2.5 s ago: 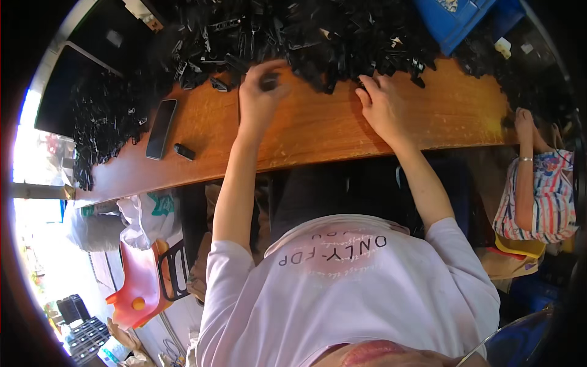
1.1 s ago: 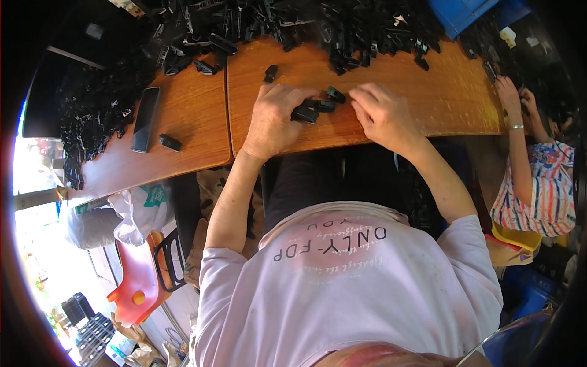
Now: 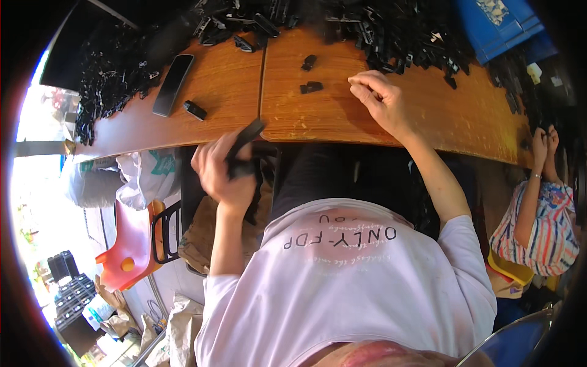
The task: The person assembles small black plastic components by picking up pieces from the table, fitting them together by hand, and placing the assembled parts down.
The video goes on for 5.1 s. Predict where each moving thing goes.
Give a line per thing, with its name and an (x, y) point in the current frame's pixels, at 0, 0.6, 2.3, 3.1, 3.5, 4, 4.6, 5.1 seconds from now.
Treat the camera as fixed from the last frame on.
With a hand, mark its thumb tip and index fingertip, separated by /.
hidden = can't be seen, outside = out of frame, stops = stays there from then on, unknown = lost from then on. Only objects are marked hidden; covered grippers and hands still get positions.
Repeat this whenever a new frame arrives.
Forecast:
small black plastic cap: (309, 62) (309, 62) (309, 62) (309, 62) (309, 62) (309, 62) (309, 62) (359, 76)
small black plastic cap: (312, 87) hidden (337, 107) hidden hidden hidden hidden hidden
black plastic clip: hidden (250, 45) (315, 106) hidden hidden hidden hidden hidden
black plastic clip: hidden hidden (285, 55) (285, 55) (285, 55) (307, 98) (302, 104) hidden
black plastic clip: hidden hidden (269, 40) (273, 40) (230, 59) stops
small black plastic cap: hidden hidden hidden (369, 81) (362, 86) (355, 91) (319, 104) hidden
small black plastic cap: hidden hidden hidden (357, 69) (334, 79) stops
left hand: (253, 139)/(246, 125) (250, 55)/(248, 37) (316, 113)/(324, 94) (283, 47)/(274, 33) (265, 80)/(256, 68) (303, 100)/(301, 85) (306, 113)/(306, 96) (217, 129)/(209, 111)
right hand: (347, 90)/(345, 81) (341, 99)/(340, 91) (341, 115)/(346, 109) (371, 84)/(374, 75) (364, 94)/(366, 82) (356, 97)/(359, 87) (323, 114)/(327, 106) (359, 79)/(357, 66)

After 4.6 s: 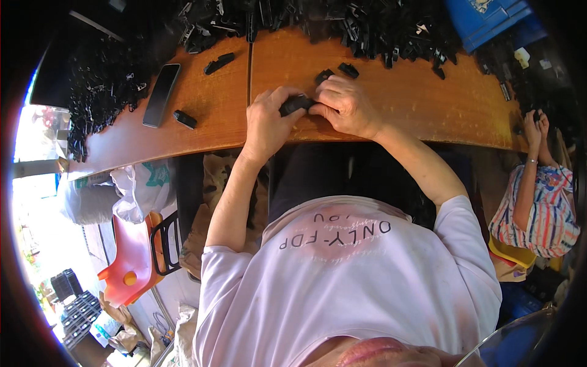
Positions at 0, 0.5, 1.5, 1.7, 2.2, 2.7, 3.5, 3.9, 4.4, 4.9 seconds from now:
small black plastic cap: (324, 77) (351, 73) (339, 95) (331, 100) (328, 102) hidden hidden hidden hidden hidden
black plastic clip: (219, 63) (219, 63) (313, 101) (314, 103) (308, 104) hidden hidden hidden hidden hidden
small black plastic cap: (349, 70) (349, 70) (349, 70) (349, 70) (349, 70) (328, 80) (342, 98) (344, 102) (344, 100) (363, 100)
black plastic clip: hidden hidden hidden hidden hidden hidden hidden (298, 100) (318, 100) (331, 99)
black plastic clip: hidden hidden hidden hidden hidden hidden hidden (297, 111) (310, 119) (322, 116)
black plastic clip: hidden hidden hidden hidden hidden hidden hidden (271, 77) (270, 92) (270, 92)
left hand: (299, 112)/(297, 96) (210, 134)/(202, 116) (301, 104)/(309, 90) (304, 108)/(313, 92) (306, 107)/(315, 85) (232, 42)/(221, 26) (279, 69)/(277, 47) (278, 112)/(290, 96) (312, 110)/(305, 92) (320, 113)/(334, 93)
right hand: (316, 113)/(319, 105) (350, 76)/(348, 63) (334, 102)/(337, 90) (328, 110)/(332, 98) (331, 109)/(335, 102) (338, 88)/(331, 73) (334, 104)/(334, 89) (349, 109)/(353, 97) (342, 108)/(348, 98) (363, 106)/(364, 95)

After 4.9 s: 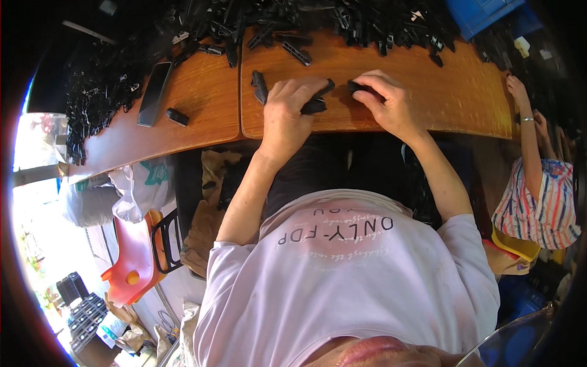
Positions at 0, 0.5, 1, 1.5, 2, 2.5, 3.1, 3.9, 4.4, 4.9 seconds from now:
small black plastic cap: (356, 88) (339, 92) hidden hidden hidden hidden hidden hidden hidden hidden
black plastic clip: (323, 88) (322, 94) (272, 151) hidden hidden hidden hidden hidden hidden hidden
black plastic clip: (314, 106) (307, 102) (257, 175) hidden hidden hidden hidden hidden hidden hidden
black plastic clip: (260, 86) (260, 86) (260, 86) (268, 78) (339, 91) (332, 93) (297, 73) hidden hidden hidden
small black plastic cap: hidden hidden hidden (371, 69) (363, 86) (355, 91) hidden hidden hidden hidden
black plastic clip: (296, 52) (296, 52) (296, 52) (296, 52) (296, 52) (296, 52) (296, 52) (302, 65) (296, 81) (311, 84)
small black plastic cap: hidden hidden hidden hidden hidden hidden hidden (359, 74) (324, 83) hidden
left hand: (312, 103)/(325, 82) (311, 102)/(321, 82) (260, 162)/(258, 142) (274, 84)/(264, 74) (330, 99)/(336, 79) (326, 101)/(333, 82) (294, 86)/(287, 60) (285, 82)/(285, 62) (302, 90)/(301, 73) (305, 95)/(316, 74)
right hand: (356, 94)/(358, 83) (340, 99)/(341, 89) (367, 69)/(373, 56) (377, 71)/(374, 61) (367, 89)/(367, 77) (362, 98)/(361, 87) (373, 49)/(382, 49) (353, 79)/(359, 70) (326, 91)/(329, 81) (319, 95)/(328, 91)

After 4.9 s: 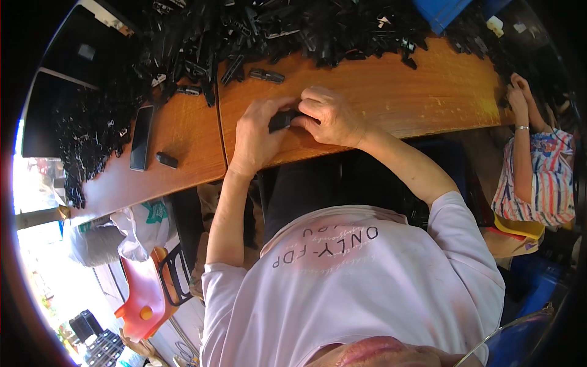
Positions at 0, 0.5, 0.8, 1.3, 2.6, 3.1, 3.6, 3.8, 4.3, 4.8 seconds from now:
black plastic clip: (283, 119) (318, 132) (318, 132) (318, 132) (318, 132) (318, 132) (318, 132) (318, 132) hidden hidden
black plastic clip: (267, 75) (267, 78) (292, 88) (300, 95) (290, 123) (290, 123) (290, 123) (290, 123) (290, 123) hidden
small black plastic cap: hidden (348, 70) (335, 86) (328, 88) hidden hidden hidden hidden hidden hidden
small black plastic cap: hidden hidden hidden hidden (346, 86) (347, 90) (328, 83) hidden hidden hidden
left hand: (284, 124)/(291, 102) (281, 75)/(271, 63) (297, 91)/(297, 74) (304, 99)/(306, 80) (301, 51)/(313, 45) (302, 80)/(307, 69) (305, 86)/(310, 69) (304, 86)/(309, 68) (360, 147)/(359, 108) (338, 116)/(333, 87)
right hand: (297, 121)/(305, 116) (348, 73)/(351, 63) (334, 89)/(328, 77) (335, 92)/(335, 82) (350, 89)/(346, 76) (348, 90)/(351, 85) (330, 88)/(334, 82) (317, 88)/(326, 85) (376, 88)/(378, 78) (375, 89)/(373, 80)

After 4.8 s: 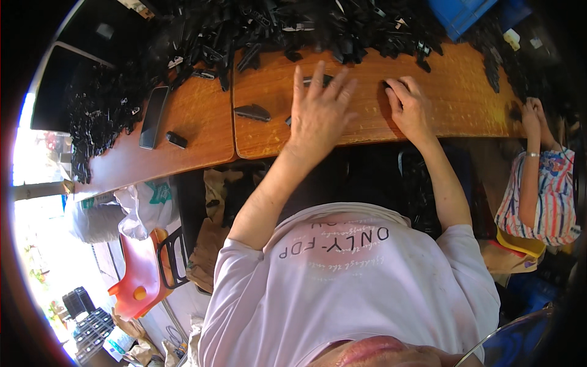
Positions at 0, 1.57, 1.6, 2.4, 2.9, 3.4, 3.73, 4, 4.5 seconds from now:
black plastic clip: (252, 112) (277, 95) (279, 95) (293, 105) (284, 105) hidden hidden hidden hidden
small black plastic cap: (387, 87) (344, 97) (344, 97) (313, 100) hidden hidden hidden hidden hidden
black plastic clip: hidden hidden hidden hidden hidden hidden hidden (319, 82) (338, 88)
small black plastic cap: hidden hidden hidden hidden hidden (373, 60) (379, 77) stops
left hand: (350, 112)/(348, 83) (276, 98)/(276, 81) (273, 96)/(272, 81) (291, 111)/(291, 83) (286, 112)/(282, 68) (322, 63)/(348, 45) (313, 88)/(334, 74) (290, 91)/(298, 71) (322, 97)/(329, 89)
right hand: (389, 89)/(388, 80) (346, 103)/(349, 92) (346, 103)/(349, 92) (316, 106)/(315, 95) (300, 109)/(306, 103) (386, 66)/(381, 55) (388, 87)/(381, 71) (393, 95)/(392, 79) (356, 114)/(363, 113)

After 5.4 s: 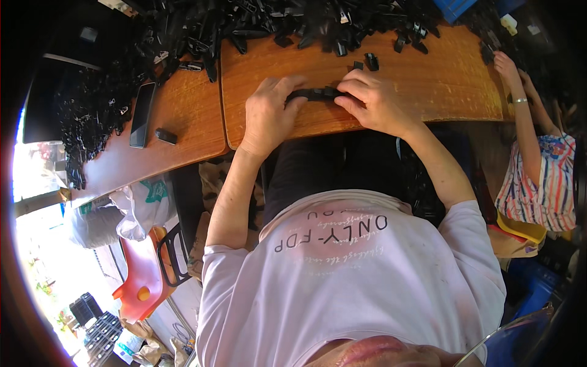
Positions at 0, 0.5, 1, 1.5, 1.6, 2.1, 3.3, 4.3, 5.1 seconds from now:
small black plastic cap: (358, 66) (358, 66) (357, 72) (357, 79) (357, 79) (356, 79) (333, 75) (329, 78) hidden
black plastic clip: hidden hidden (242, 34) (267, 80) (305, 116) stops
black plastic clip: hidden hidden hidden (226, 67) (227, 68) (264, 62) (311, 82) (306, 78) (306, 80)
left hand: (300, 99)/(301, 80) (301, 102)/(305, 79) (246, 35)/(235, 22) (249, 84)/(251, 71) (227, 75)/(228, 64) (256, 75)/(264, 58) (304, 77)/(300, 70) (299, 82)/(300, 68) (304, 86)/(308, 66)
right hand: (338, 100)/(340, 90) (319, 105)/(328, 100) (348, 78)/(349, 66) (355, 82)/(354, 68) (356, 85)/(356, 69) (356, 84)/(357, 70) (333, 83)/(336, 72) (332, 82)/(333, 70) (318, 86)/(326, 82)

